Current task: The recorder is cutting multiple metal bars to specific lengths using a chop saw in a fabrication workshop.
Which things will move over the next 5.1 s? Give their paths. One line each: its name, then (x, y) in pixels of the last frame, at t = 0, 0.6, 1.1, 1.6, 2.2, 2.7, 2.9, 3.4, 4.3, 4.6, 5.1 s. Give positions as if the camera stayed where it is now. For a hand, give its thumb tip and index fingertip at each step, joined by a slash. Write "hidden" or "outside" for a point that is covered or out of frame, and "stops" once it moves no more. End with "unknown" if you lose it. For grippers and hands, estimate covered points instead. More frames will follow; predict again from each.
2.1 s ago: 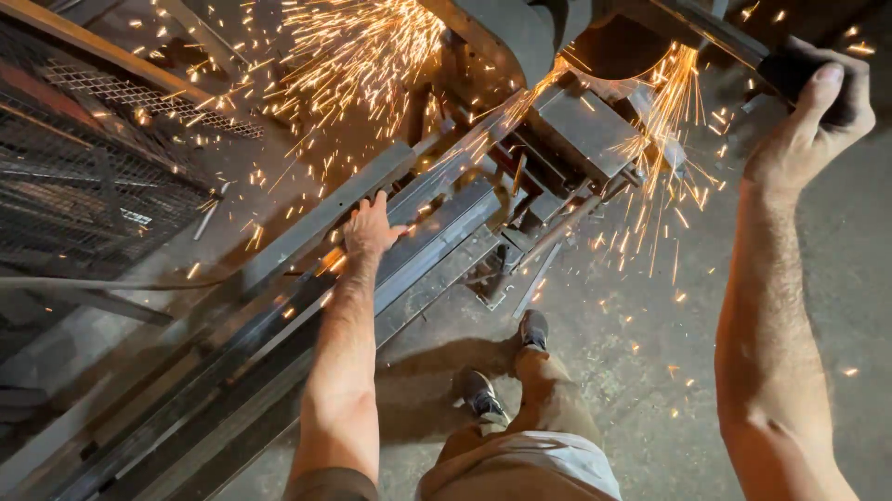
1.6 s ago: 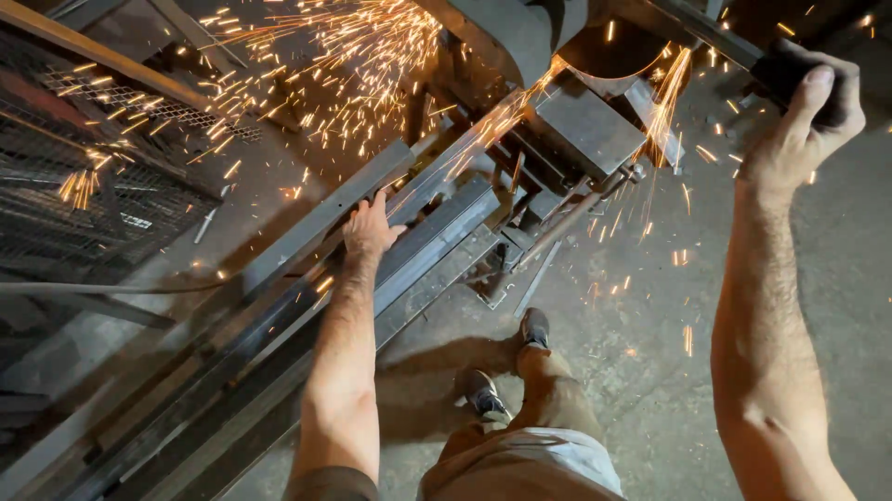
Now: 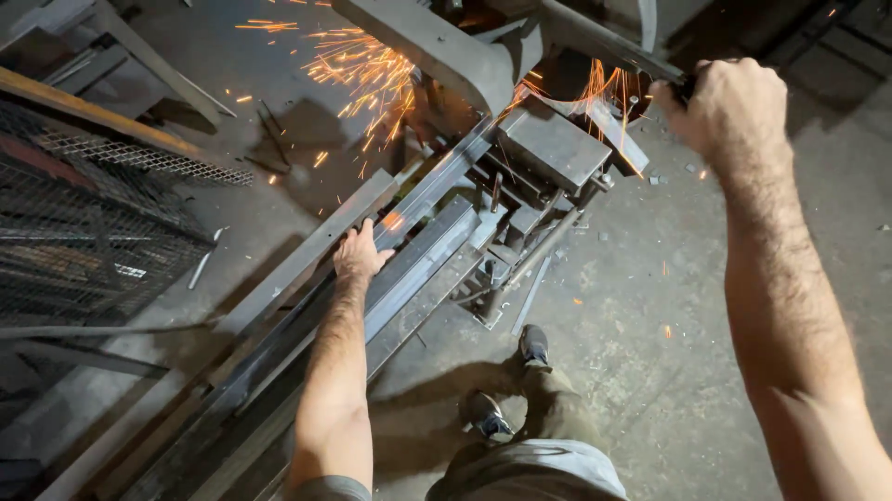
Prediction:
left hand: (392, 254)/(368, 219) (390, 254)/(365, 217) (391, 258)/(366, 222) (389, 259)/(365, 224) (390, 257)/(367, 222) (390, 257)/(364, 222) (390, 257)/(364, 224) (391, 259)/(365, 227) (392, 258)/(369, 230) (393, 257)/(371, 236) (393, 256)/(370, 240)
right hand: (663, 91)/(705, 97) (636, 110)/(687, 105) (639, 111)/(680, 112) (639, 115)/(684, 117) (642, 113)/(683, 115) (641, 118)/(678, 121) (638, 118)/(679, 123) (638, 115)/(677, 118) (642, 120)/(676, 122) (643, 121)/(677, 124) (643, 126)/(680, 131)

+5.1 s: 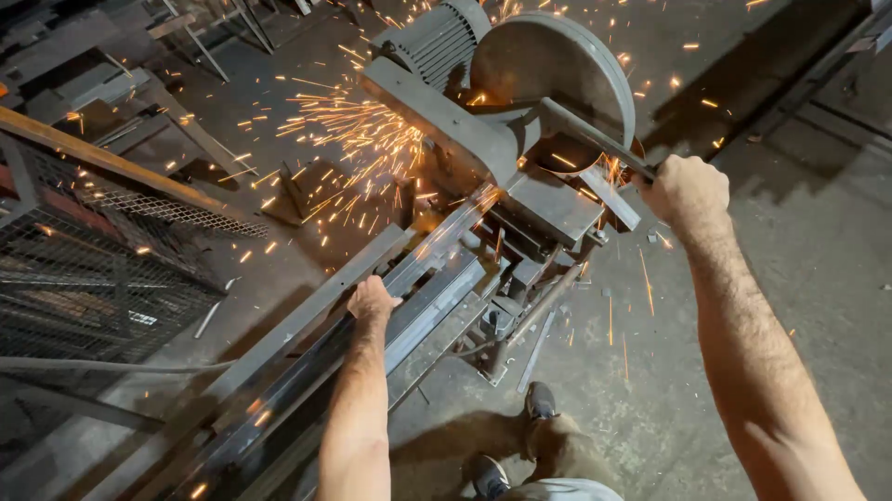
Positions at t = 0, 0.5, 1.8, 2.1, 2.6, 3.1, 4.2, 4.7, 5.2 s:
long grey steel bar stock: (400, 280) (401, 278) (401, 278) (401, 277) (401, 277) (400, 278) (400, 283) (386, 296) (324, 407)
chop saw head with lever handle: (519, 106) (520, 106) (519, 102) (519, 102) (515, 100) (516, 102) (519, 102) (479, 118) (422, 141)
left hand: (402, 301)/(380, 286) (402, 302)/(379, 287) (400, 300)/(380, 288) (401, 299)/(382, 289) (398, 297)/(383, 290) (399, 298)/(383, 289) (404, 302)/(381, 284) (387, 301)/(364, 287) (241, 491)/(204, 477)
right hand: (631, 183)/(665, 187) (634, 183)/(663, 185) (631, 180)/(667, 184) (631, 180)/(669, 186) (630, 176)/(667, 180) (631, 177)/(666, 179) (634, 177)/(675, 169) unknown

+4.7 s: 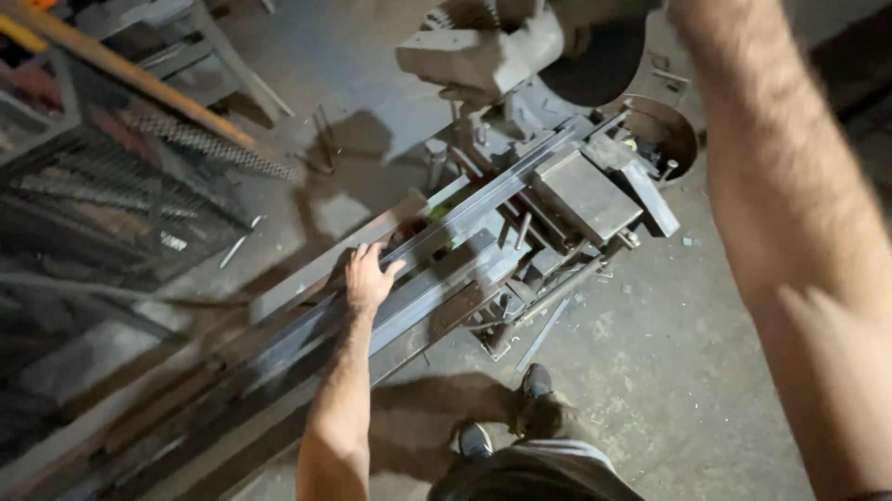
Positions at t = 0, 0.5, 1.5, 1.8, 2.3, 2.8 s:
long grey steel bar stock: (404, 259) (329, 354) (268, 499) outside (330, 470) (555, 383)
chop saw head with lever handle: (531, 88) (467, 105) stops
left hand: (404, 263)/(383, 246) (243, 416)/(211, 397) outside outside outside/(366, 482) outside/(337, 486)

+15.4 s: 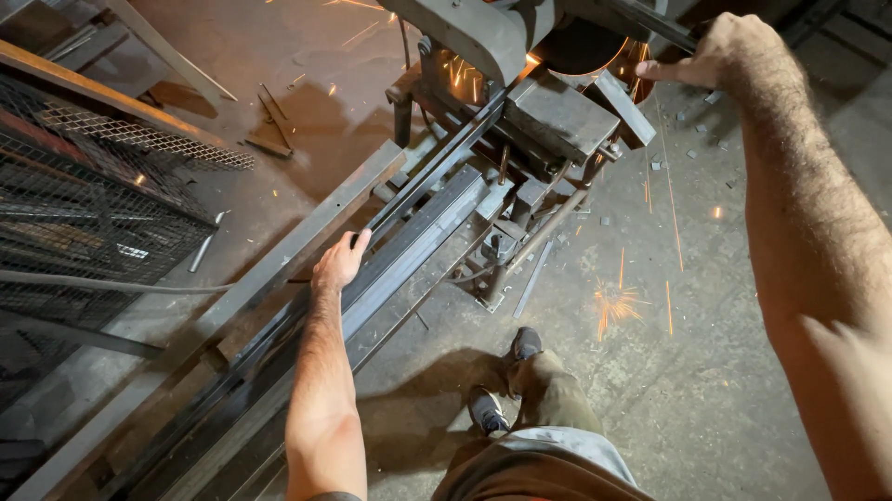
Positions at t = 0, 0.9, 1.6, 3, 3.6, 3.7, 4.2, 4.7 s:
right hand: (643, 85)/(694, 50) (642, 86)/(700, 65) (636, 86)/(685, 49) (641, 97)/(699, 83) (640, 98)/(701, 87) (638, 100)/(702, 86) (637, 101)/(702, 88) (637, 106)/(699, 101)

